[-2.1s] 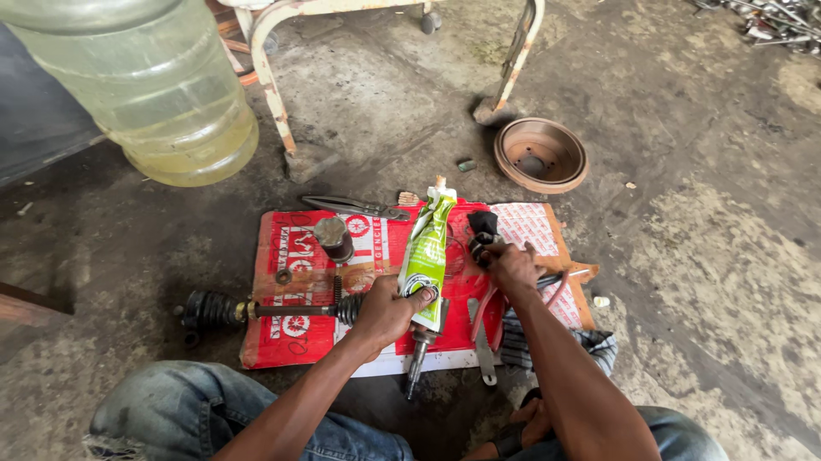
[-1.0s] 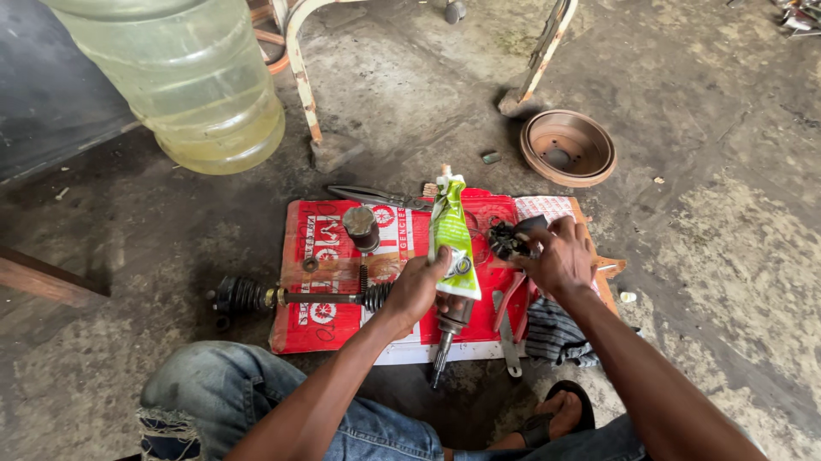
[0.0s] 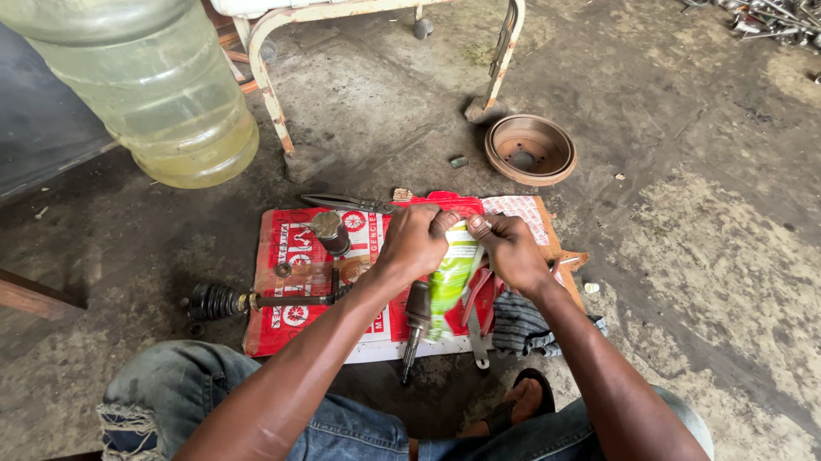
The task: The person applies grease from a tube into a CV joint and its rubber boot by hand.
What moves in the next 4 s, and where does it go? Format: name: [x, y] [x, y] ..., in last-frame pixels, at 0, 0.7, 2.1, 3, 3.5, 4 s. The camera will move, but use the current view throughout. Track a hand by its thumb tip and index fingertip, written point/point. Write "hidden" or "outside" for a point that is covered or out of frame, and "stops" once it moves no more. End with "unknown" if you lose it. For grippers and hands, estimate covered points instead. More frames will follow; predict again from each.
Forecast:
left hand: [451, 213]/[440, 227] [450, 227]/[446, 230] [448, 235]/[436, 241] [445, 235]/[434, 244] [442, 244]/[440, 242] [440, 244]/[433, 249]
right hand: [468, 222]/[460, 237] [474, 226]/[465, 231] [469, 231]/[464, 247] [468, 227]/[458, 234] [469, 245]/[462, 245] [469, 265]/[475, 259]

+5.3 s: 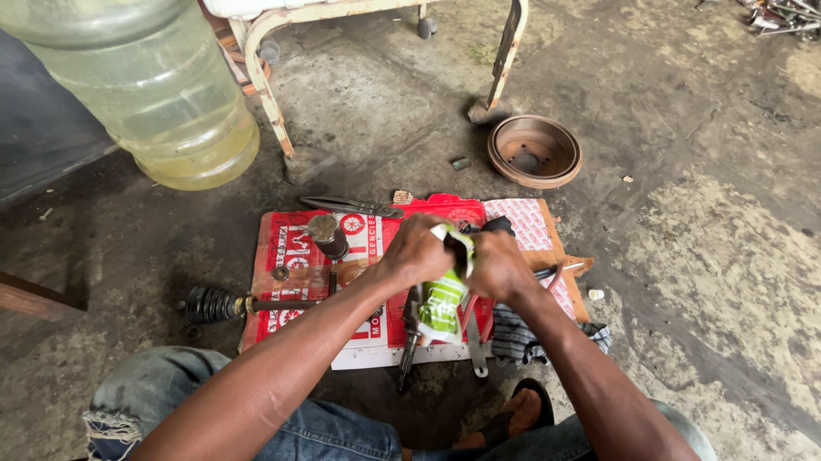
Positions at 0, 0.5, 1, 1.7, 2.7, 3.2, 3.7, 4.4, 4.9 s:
green and white grease pouch: [445, 283] [458, 267] [454, 254] [465, 253] [459, 256] [454, 265] [454, 265] [451, 275] [447, 273]
left hand: [451, 247]/[452, 244] [450, 243]/[444, 250] [452, 231]/[448, 227] [476, 208]/[469, 206] [464, 223]/[460, 223] [471, 231]/[467, 223] [462, 234]/[460, 239] [455, 240]/[445, 235] [442, 242]/[453, 242]
right hand: [465, 263]/[465, 255] [475, 245]/[468, 257] [478, 228]/[482, 231] [496, 216]/[498, 233] [475, 233]/[480, 232] [479, 246]/[478, 243] [473, 241]/[471, 246] [462, 246]/[463, 247] [492, 277]/[466, 260]

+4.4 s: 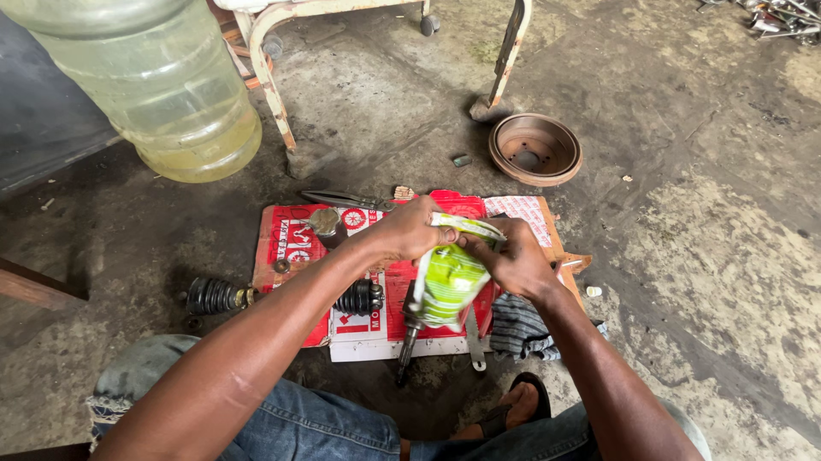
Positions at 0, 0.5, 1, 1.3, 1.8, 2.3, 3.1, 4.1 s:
green and white grease pouch: [450, 270] [447, 268] [456, 269] [454, 264] [454, 288] [456, 277] [462, 272] [498, 253]
left hand: [455, 236]/[445, 231] [442, 238]/[453, 238] [452, 248]/[455, 244] [449, 244]/[455, 247] [447, 261]/[452, 254] [459, 256]/[453, 240] [447, 251]/[438, 248] [516, 229]/[518, 231]
right hand: [462, 242]/[463, 242] [491, 272]/[466, 256] [457, 249]/[464, 245] [468, 247]/[468, 246] [469, 270]/[455, 255] [460, 255]/[464, 244] [472, 242]/[466, 261] [483, 223]/[463, 205]

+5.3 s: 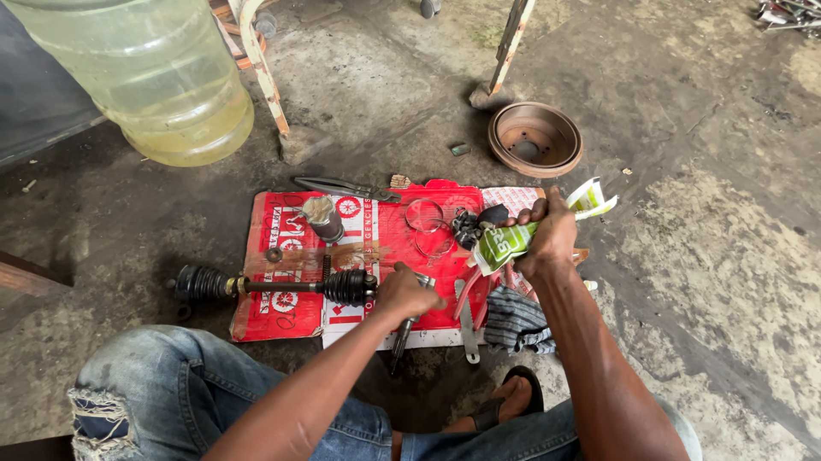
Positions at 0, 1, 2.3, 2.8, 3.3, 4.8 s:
green and white grease pouch: [536, 230] [519, 224] [479, 238] [476, 239] [506, 265] [494, 278]
metal CV joint housing with splined shaft: [410, 307] [455, 282] [444, 295] [437, 296] stops
left hand: [442, 304]/[400, 274] [472, 306]/[461, 267] [468, 312]/[461, 265] [463, 314]/[456, 267] [463, 317]/[459, 273] [467, 323]/[462, 282]
right hand: [559, 191]/[544, 215] [528, 176]/[519, 217] [451, 231]/[506, 187] [516, 244]/[485, 210] [506, 267]/[472, 247] [491, 291]/[448, 263]

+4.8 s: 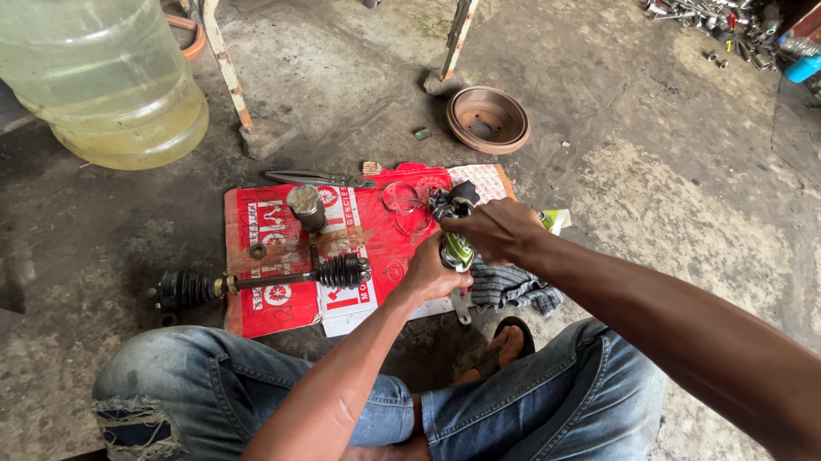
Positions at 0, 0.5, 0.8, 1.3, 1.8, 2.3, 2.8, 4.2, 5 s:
green and white grease pouch: [494, 236] [500, 232] [495, 227] [489, 229] [490, 232] [491, 223] [484, 221] [466, 235] [459, 235]
metal CV joint housing with splined shaft: [453, 257] [458, 258] [453, 257] [449, 259] [451, 259] [452, 257] [445, 257] [433, 276] [433, 276]
left hand: [469, 281]/[459, 246] [471, 280]/[463, 242] [468, 278]/[456, 239] [466, 279]/[449, 245] [469, 285]/[458, 249] [469, 280]/[456, 243] [466, 285]/[454, 239] [478, 255]/[466, 238] [473, 260]/[467, 236]
right hand: [492, 247]/[450, 228] [486, 232]/[480, 229] [474, 228]/[472, 223] [459, 238]/[416, 232] [456, 232]/[458, 231] [470, 234]/[471, 230] [453, 234]/[462, 224] [473, 237]/[475, 236] [430, 203]/[421, 205]

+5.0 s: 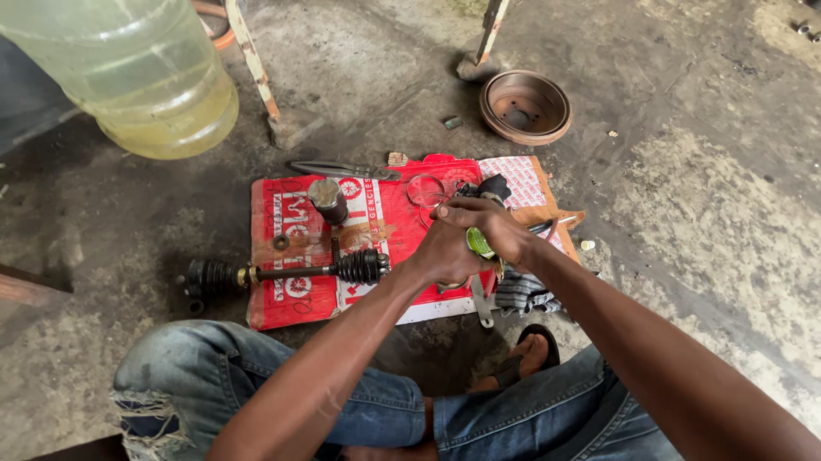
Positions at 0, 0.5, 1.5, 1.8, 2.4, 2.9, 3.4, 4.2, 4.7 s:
green and white grease pouch: [480, 242] [482, 252] [470, 242] [465, 240] [475, 235] [482, 224] [479, 229] [485, 227] [484, 222]
metal CV joint housing with splined shaft: [452, 282] [452, 282] [452, 282] [452, 282] [452, 282] [469, 252] stops
left hand: [495, 268]/[490, 242] [486, 266]/[481, 264] [486, 254]/[476, 231] [482, 253]/[471, 229] [486, 256]/[470, 196] [491, 252]/[461, 190] [480, 273]/[462, 203] [490, 281]/[477, 220] [485, 277]/[475, 225]
right hand: [448, 209]/[441, 208] [438, 214]/[437, 218] [446, 199]/[450, 215] [438, 200]/[443, 212] [464, 207]/[447, 183] [468, 208]/[465, 210] [470, 205]/[478, 209] [486, 204]/[491, 209] [470, 191]/[481, 200]

